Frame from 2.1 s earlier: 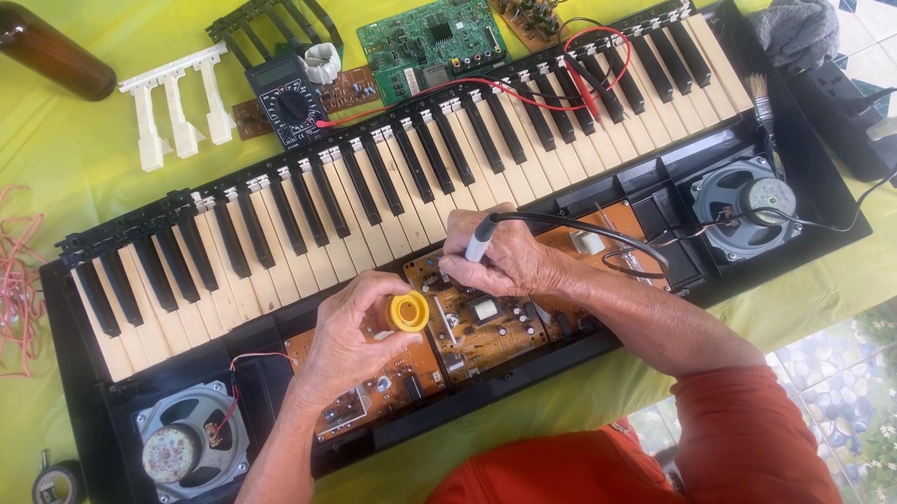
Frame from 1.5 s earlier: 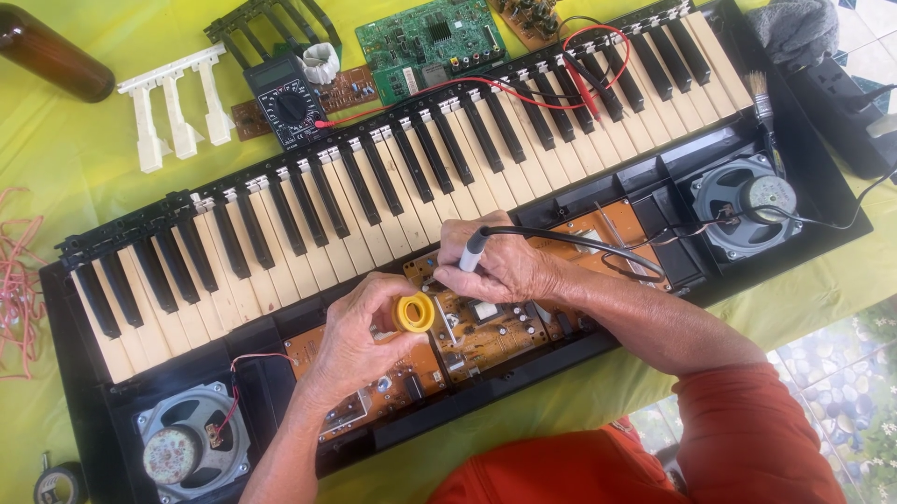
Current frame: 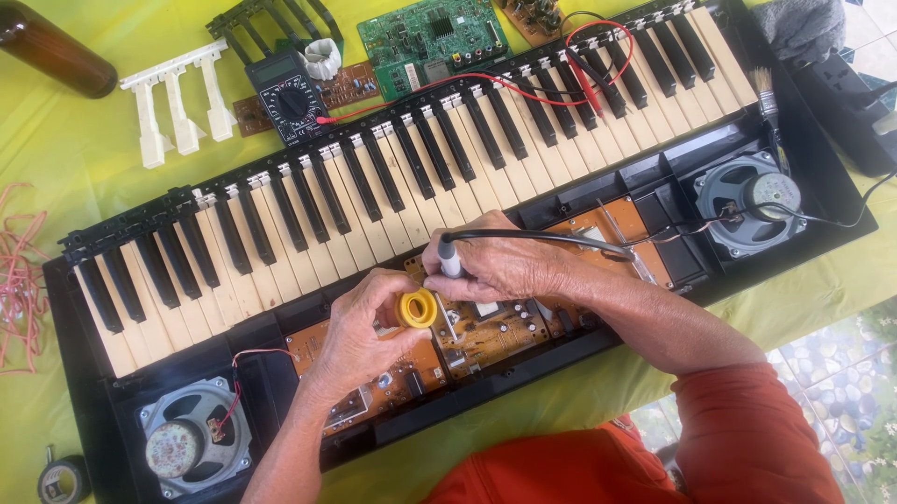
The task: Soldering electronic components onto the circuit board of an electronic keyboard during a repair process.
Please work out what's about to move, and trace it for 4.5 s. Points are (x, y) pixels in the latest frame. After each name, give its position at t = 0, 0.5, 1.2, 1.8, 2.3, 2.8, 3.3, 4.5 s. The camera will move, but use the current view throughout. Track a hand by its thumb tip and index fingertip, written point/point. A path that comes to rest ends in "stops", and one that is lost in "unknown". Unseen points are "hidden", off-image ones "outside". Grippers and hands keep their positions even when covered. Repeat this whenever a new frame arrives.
gray and white soldering iron: (448, 260) (450, 258) (459, 260) (452, 283) (450, 288) (451, 287) (450, 285) (454, 265)
yellow solder wire spool: (415, 308) (414, 310) (406, 309) (415, 317) (417, 318) (420, 321) (420, 324) (438, 326)
left hand: (430, 326)/(415, 290) (431, 329)/(416, 294) (419, 326)/(406, 284) (425, 332)/(419, 296) (428, 336)/(419, 296) (426, 340)/(417, 304) (423, 344)/(418, 309) (448, 349)/(437, 321)
right hand: (428, 284)/(435, 271) (429, 282)/(435, 271) (431, 275)/(441, 269) (426, 289)/(437, 285) (450, 271)/(436, 282) (430, 284)/(434, 282) (448, 273)/(435, 284) (451, 293)/(446, 276)

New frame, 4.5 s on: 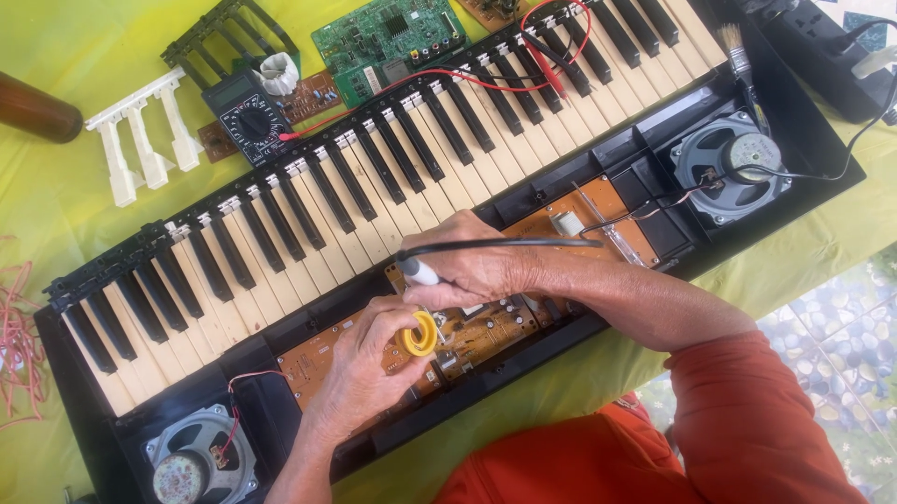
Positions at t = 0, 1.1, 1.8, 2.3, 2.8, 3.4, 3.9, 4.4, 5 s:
gray and white soldering iron: (419, 272) (417, 270) (426, 263) (420, 270) (421, 268) (420, 273) (416, 277) (417, 274) (442, 276)
yellow solder wire spool: (418, 332) (418, 332) (414, 334) (417, 333) (418, 333) (418, 334) (419, 335) (411, 338) (338, 374)
left hand: (431, 353)/(414, 328) (434, 351)/(416, 326) (430, 349)/(410, 321) (433, 348)/(413, 324) (433, 349)/(413, 327) (433, 352)/(415, 327) (431, 351)/(416, 328) (427, 353)/(418, 334) (362, 394)/(337, 356)
right hand: (416, 302)/(415, 282) (412, 295)/(415, 279) (413, 293)/(420, 282) (417, 297)/(417, 287) (411, 294)/(420, 281) (414, 296)/(419, 286) (413, 301)/(421, 283) (409, 301)/(428, 295) (424, 320)/(428, 305)

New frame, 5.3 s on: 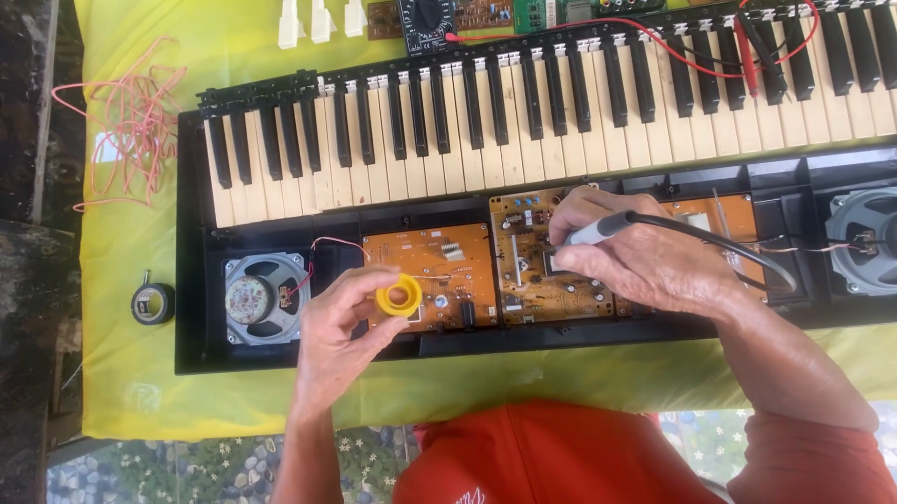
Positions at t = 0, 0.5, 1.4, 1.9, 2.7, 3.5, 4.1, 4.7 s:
gray and white soldering iron: (586, 235) (597, 255) (513, 256) stops
yellow solder wire spool: (398, 294) (361, 330) (423, 331) (431, 326) (428, 327) stops
left hand: (407, 319)/(399, 279) (373, 349)/(355, 315) (437, 349)/(422, 318) (444, 347)/(430, 316) (443, 347)/(429, 316) (439, 346)/(423, 314) stops
right hand: (550, 263)/(557, 261) (561, 277)/(547, 263) (493, 278)/(483, 256) (492, 282)/(479, 261) stops

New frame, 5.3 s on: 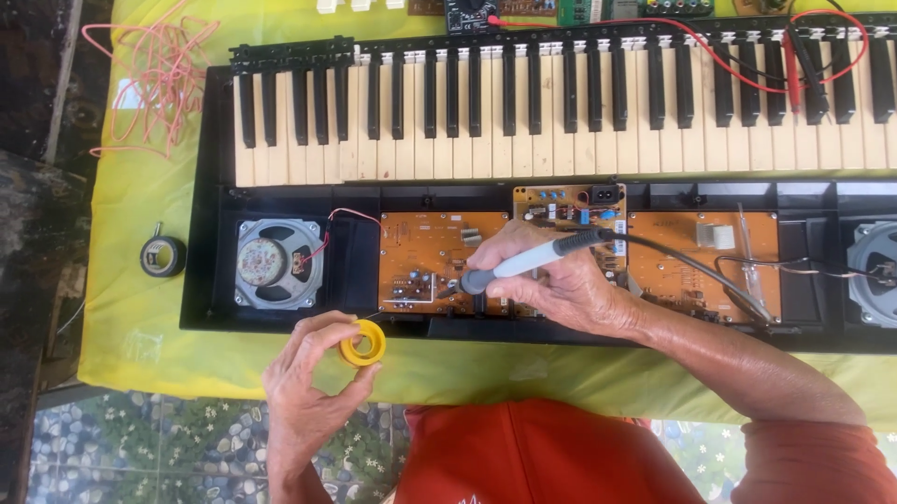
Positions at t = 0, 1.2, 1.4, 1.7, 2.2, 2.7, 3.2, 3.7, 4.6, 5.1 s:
gray and white soldering iron: (523, 262) (476, 333) (476, 333) (478, 328) (483, 328) (478, 326) (480, 327) (477, 335) (485, 324) (488, 315)
left hand: (376, 361)/(352, 329) (386, 361)/(371, 326) (386, 364)/(368, 328) (388, 367)/(373, 331) (393, 366)/(379, 330) (394, 363)/(379, 328) (389, 363)/(375, 328) stops
right hand: (493, 291)/(481, 265) (442, 352)/(431, 326) (443, 351)/(432, 325) (447, 347)/(438, 320) (446, 345)/(442, 320) (447, 346)/(440, 320) (449, 349)/(440, 322) (447, 354)/(434, 328) (453, 349)/(443, 318) (456, 340)/(450, 309)

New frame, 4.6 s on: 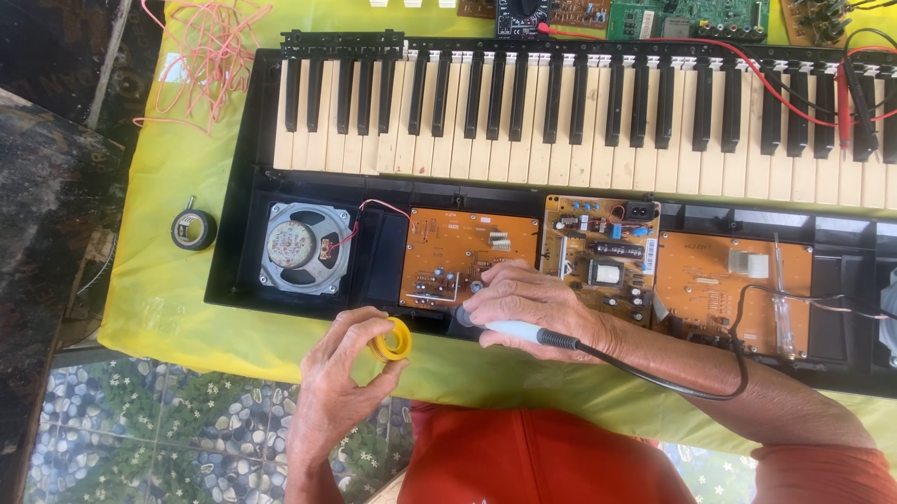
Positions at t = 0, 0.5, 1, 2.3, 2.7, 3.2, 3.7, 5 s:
gray and white soldering iron: (512, 329) (516, 320) (530, 297) (540, 273) (538, 279) (537, 281) (538, 279) (556, 247)
yellow solder wire spool: (391, 339) (396, 342) (406, 339) (437, 325) (438, 327) (439, 329) (445, 330) (459, 315)
left hand: (403, 360)/(393, 328) (407, 367)/(396, 328) (416, 362)/(404, 323) (445, 347)/(443, 311) (448, 351)/(443, 315) (449, 352)/(445, 315) (455, 355)/(452, 318) (468, 337)/(465, 303)
right hand: (477, 351)/(471, 318) (481, 342)/(479, 310) (498, 327)/(500, 295) (507, 289)/(507, 275) (506, 300)/(505, 280) (508, 299)/(507, 281) (507, 298)/(511, 285) (524, 261)/(533, 246)

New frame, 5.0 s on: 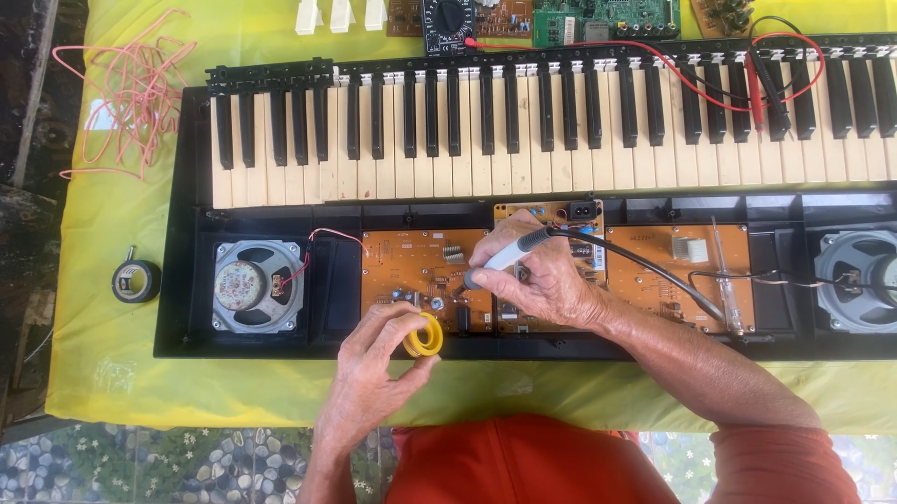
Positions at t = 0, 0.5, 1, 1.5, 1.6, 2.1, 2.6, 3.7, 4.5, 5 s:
gray and white soldering iron: (503, 258) (501, 258) (500, 258) (500, 258) (500, 260) (512, 250) (511, 249) (510, 250) (511, 242) (519, 232)
left hand: (434, 354)/(425, 322) (432, 353)/(422, 320) (430, 355)/(421, 321) (427, 355)/(419, 323) (426, 354)/(418, 323) (433, 360)/(424, 326) (443, 349)/(437, 316) (439, 349)/(430, 317) (439, 349)/(429, 317) (440, 337)/(429, 306)
right hand: (475, 274)/(479, 260) (472, 276)/(478, 262) (474, 278)/(473, 263) (472, 279)/(473, 261) (472, 281)/(471, 263) (482, 268)/(483, 254) (483, 265)/(488, 257) (482, 269)/(486, 259) (480, 262)/(489, 248) (489, 245)/(495, 232)

